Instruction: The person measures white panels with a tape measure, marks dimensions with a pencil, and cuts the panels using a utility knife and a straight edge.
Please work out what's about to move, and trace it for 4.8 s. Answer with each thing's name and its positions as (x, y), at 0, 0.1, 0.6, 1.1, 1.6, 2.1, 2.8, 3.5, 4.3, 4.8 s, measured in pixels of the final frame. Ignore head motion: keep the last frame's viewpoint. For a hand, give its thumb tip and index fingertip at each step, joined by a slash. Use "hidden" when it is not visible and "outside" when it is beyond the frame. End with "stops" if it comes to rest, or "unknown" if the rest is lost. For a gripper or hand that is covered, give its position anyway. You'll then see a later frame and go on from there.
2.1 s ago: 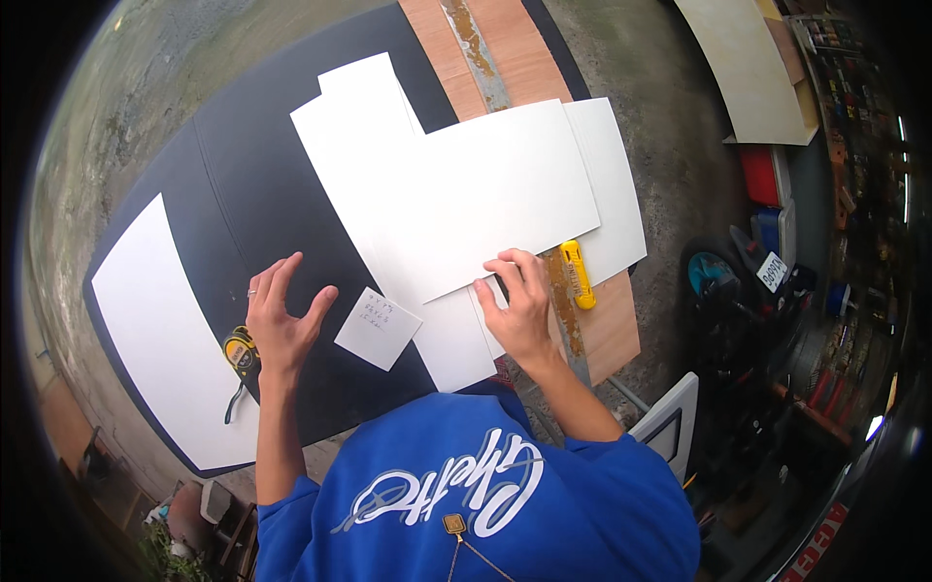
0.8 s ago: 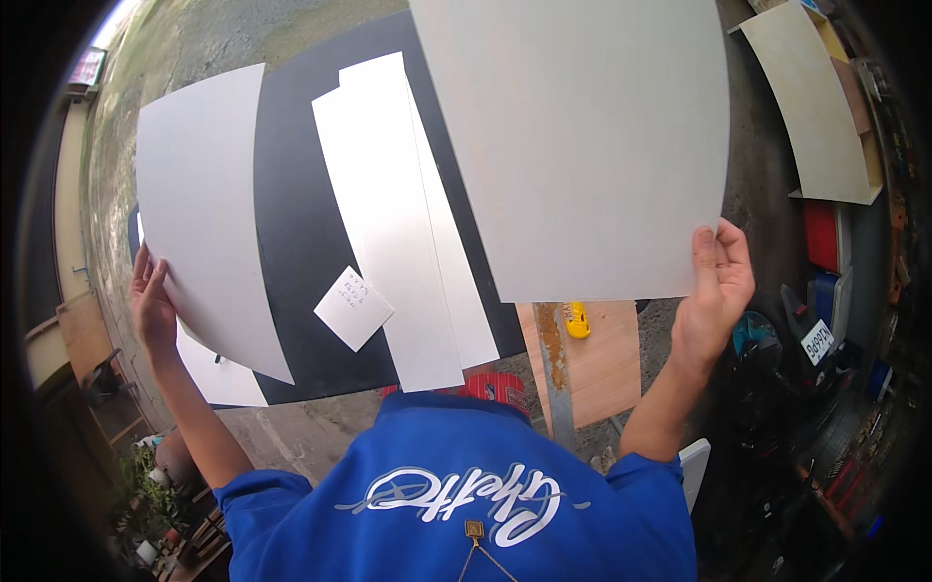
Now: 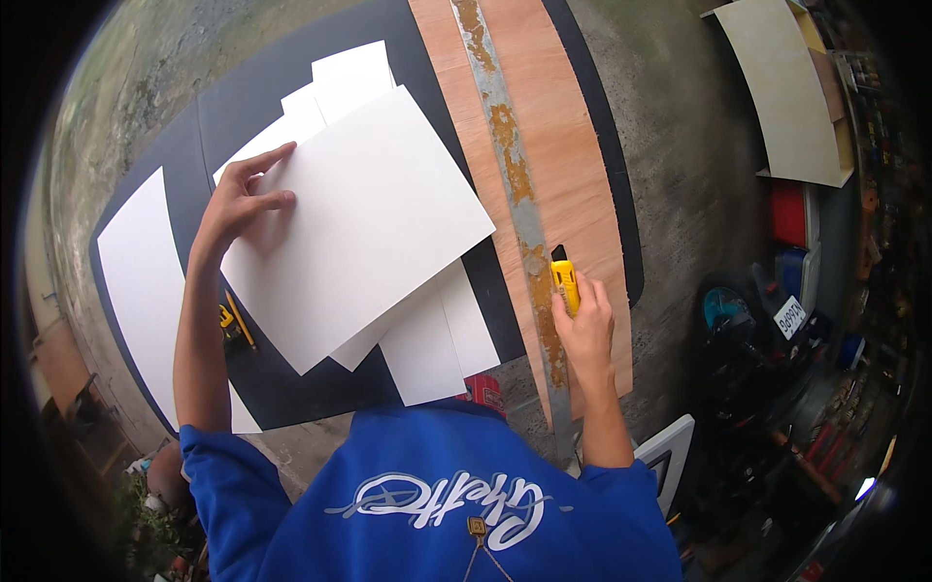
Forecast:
large white rectangular panel: (357, 226) (362, 224) (360, 230) (370, 254) (382, 276) (384, 277) (515, 212) (523, 214) (535, 219) (535, 219)
yellow utility knife: (565, 282) (567, 280) (558, 334) (552, 324) (552, 346) (553, 339) (588, 351) (559, 346) (551, 312) (550, 314)
long rusty metal straight edge: (520, 196) (520, 196) (520, 196) (525, 245) (532, 254) (532, 248) (559, 240) (535, 248) (497, 236) (482, 244)
left hand: (289, 202)/(292, 147) (291, 197)/(298, 142) (277, 200)/(287, 148) (293, 222)/(299, 166) (306, 243)/(314, 189) (316, 239)/(329, 187) (495, 162)/(494, 114) (478, 203)/(446, 131) (491, 96)/(454, 71) (492, 94)/(452, 70)
right hand: (560, 298)/(577, 273) (564, 294)/(579, 271) (538, 340)/(562, 328) (536, 340)/(561, 323) (534, 347)/(562, 320) (541, 348)/(566, 307) (575, 359)/(596, 320) (544, 351)/(569, 317) (535, 320)/(552, 284) (536, 322)/(551, 288)

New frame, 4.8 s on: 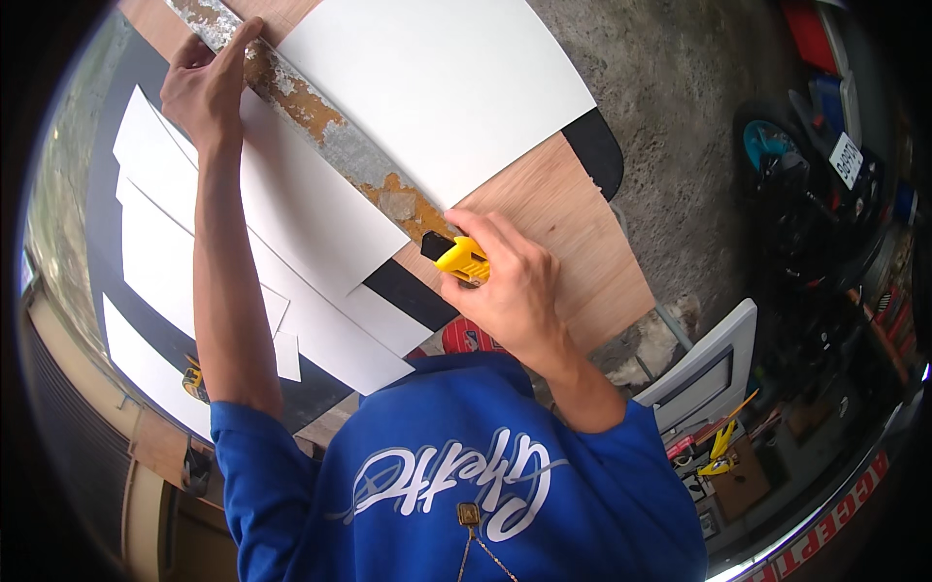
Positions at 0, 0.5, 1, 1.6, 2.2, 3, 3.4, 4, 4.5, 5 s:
yellow utility knife: (463, 259) (454, 268) (447, 273) (458, 270) (451, 268) (454, 268) (453, 267) (458, 268) (447, 252) (449, 254)
left hand: (258, 24)/(218, 36) (257, 25)/(201, 42) (258, 26)/(200, 45) (258, 24)/(208, 36) (263, 24)/(207, 29) (263, 19)/(203, 29) (264, 17)/(204, 25) (236, 27)/(195, 34) (260, 16)/(201, 24) (262, 12)/(200, 22)
right hand: (458, 269)/(456, 217) (450, 281)/(454, 216) (443, 289)/(451, 216) (452, 286)/(448, 211) (446, 286)/(450, 210) (447, 287)/(451, 217) (447, 284)/(456, 226) (452, 279)/(454, 217) (453, 265)/(453, 215) (450, 265)/(452, 220)

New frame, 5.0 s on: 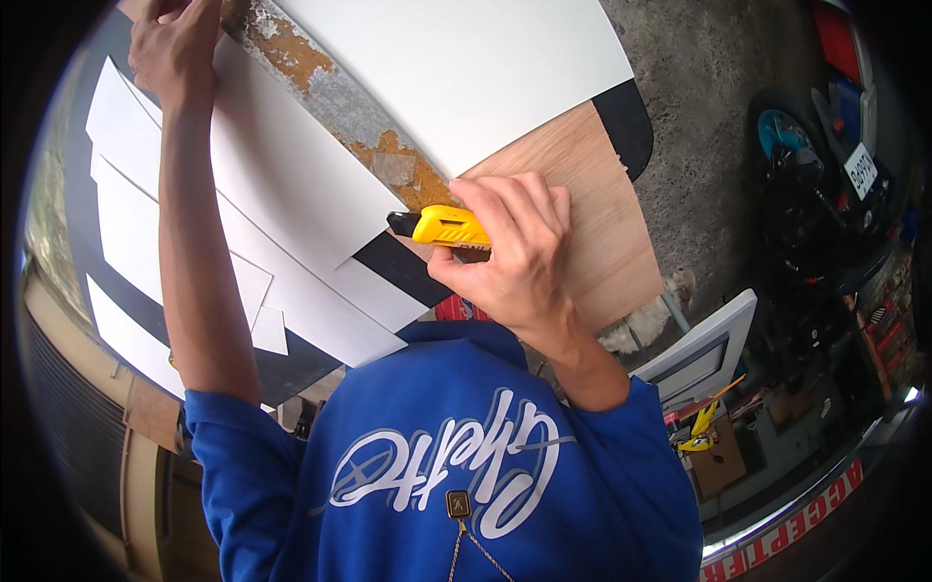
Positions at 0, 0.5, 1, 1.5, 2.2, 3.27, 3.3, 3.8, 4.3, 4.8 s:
yellow utility knife: (451, 227) (453, 225) (453, 228) (453, 226) (456, 226) (503, 89) (503, 78) (407, 11) (317, 3) (289, 5)
long rusty metal straight edge: (376, 137) (374, 137) (372, 133) (372, 134) (368, 131) (422, 176) stops
left hand: outside outside outside outside outside (376, 128)/(283, 38) (377, 128)/(285, 38) (379, 141)/(287, 37) (378, 139)/(291, 29) (381, 142)/(297, 32)
right hand: (451, 238)/(457, 190) (455, 234)/(459, 184) (452, 236)/(459, 190) (453, 235)/(459, 188) (451, 239)/(456, 187) (496, 148)/outside (501, 132)/outside (410, 34)/outside (351, 44)/outside (325, 35)/outside

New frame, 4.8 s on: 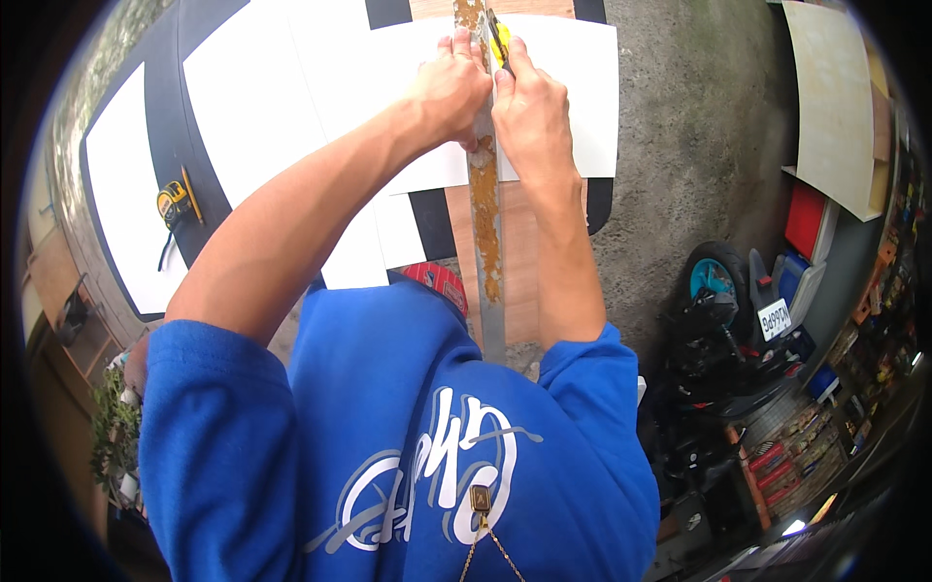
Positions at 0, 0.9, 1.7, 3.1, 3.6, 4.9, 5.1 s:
small white cut panel: hidden hidden hidden hidden hidden (568, 100) (555, 119)
yellow utility knife: (499, 41) (512, 202) (513, 53) (544, 195) (500, 42) (643, 123) (695, 134)
left hand: (461, 140)/(467, 46) (462, 137)/(467, 51) (461, 140)/(465, 45) (461, 144)/(462, 45) (460, 138)/(467, 56) (477, 137)/(482, 40) (495, 169)/(459, 88)
right hand: (505, 71)/(518, 42) (513, 245)/(525, 209) (509, 85)/(530, 54) (540, 230)/(560, 189) (498, 76)/(516, 45) (613, 144)/(630, 140) (635, 151)/(657, 144)

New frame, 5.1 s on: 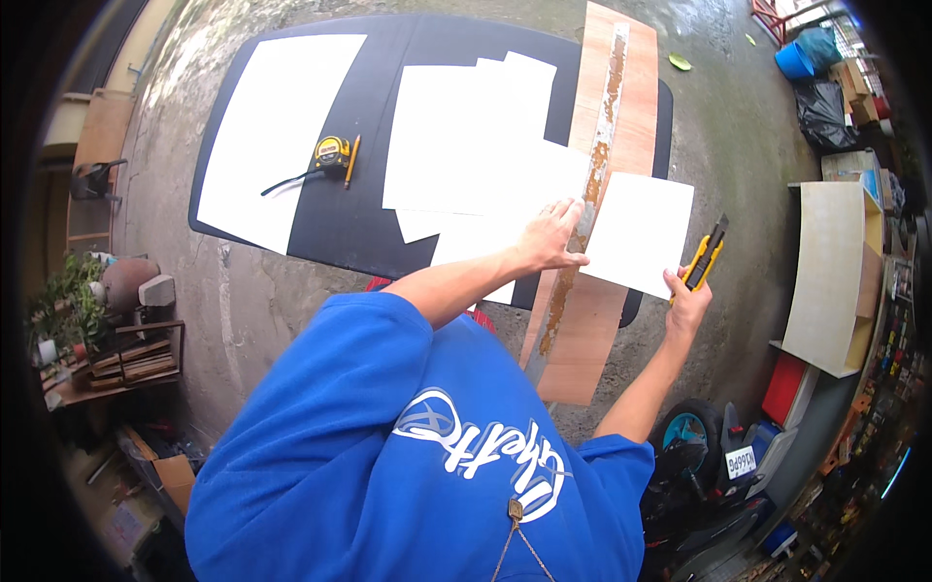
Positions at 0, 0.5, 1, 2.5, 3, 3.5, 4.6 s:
white rectangular panel: (454, 141) (454, 141) (454, 141) (454, 137) (301, 107) (346, 86) (342, 94)
small white cut panel: (638, 233) (334, 158) (256, 204) (235, 201) stops
yellow utility knife: (703, 259) (416, 197) (453, 276) (594, 290) stops
small handwritten paper note: (418, 226) (418, 226) (418, 226) (418, 226) (418, 226) (418, 226) (430, 210)
yellow pencil: (352, 160) (352, 160) (352, 160) (352, 160) (352, 160) (379, 158) (478, 242)
left hand: (580, 262)/(576, 204) (312, 203)/(324, 194) (238, 210)/(238, 212) (420, 189)/(394, 181) (248, 145)/(239, 137) (309, 125)/(298, 124) (433, 274)/(435, 223)
right hand: (665, 274)/(679, 272) (418, 223)/(436, 221) (459, 282)/(480, 276) (472, 215)/(488, 201) (382, 196)/(391, 186) (373, 182)/(379, 173) (482, 238)/(486, 245)

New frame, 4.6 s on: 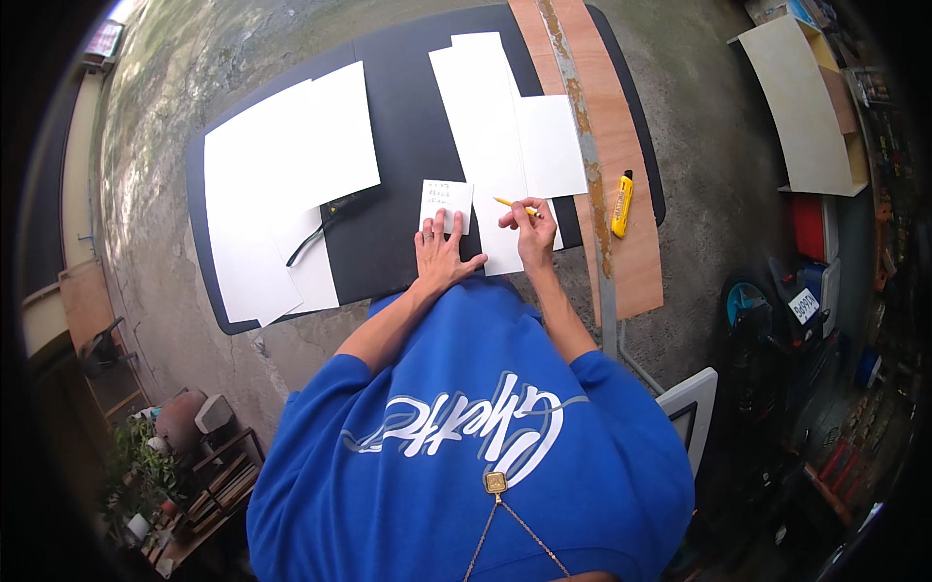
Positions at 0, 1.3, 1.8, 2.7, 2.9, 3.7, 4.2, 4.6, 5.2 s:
white rectangular panel: (320, 138) (320, 138) (320, 138) (405, 141) (441, 161) (572, 139) (429, 194) (391, 202) (391, 202)
small handwritten paper note: (447, 205) (461, 210) stops
yellow pencil: (515, 207) (447, 222) (474, 219) (509, 205) (538, 205) (534, 220) stops
yellow and black tape measure: (341, 205) (341, 205) (341, 205) (341, 205) (341, 205) (341, 205) (319, 197) (344, 248) (422, 284)
left hand: (479, 258)/(459, 214) (438, 277)/(447, 236) (424, 213)/(419, 204) (448, 209)/(455, 216) (469, 232)/(474, 240) (412, 232)/(401, 210) (326, 194)/(316, 176) (334, 223)/(364, 220) (414, 294)/(426, 272)
right hand: (513, 203)/(518, 208) (448, 216)/(454, 216) (465, 227)/(474, 210) (508, 218)/(506, 209) (536, 221)/(534, 212) (589, 205)/(614, 185) (474, 236)/(477, 213) (417, 232)/(431, 213) (413, 285)/(423, 251)

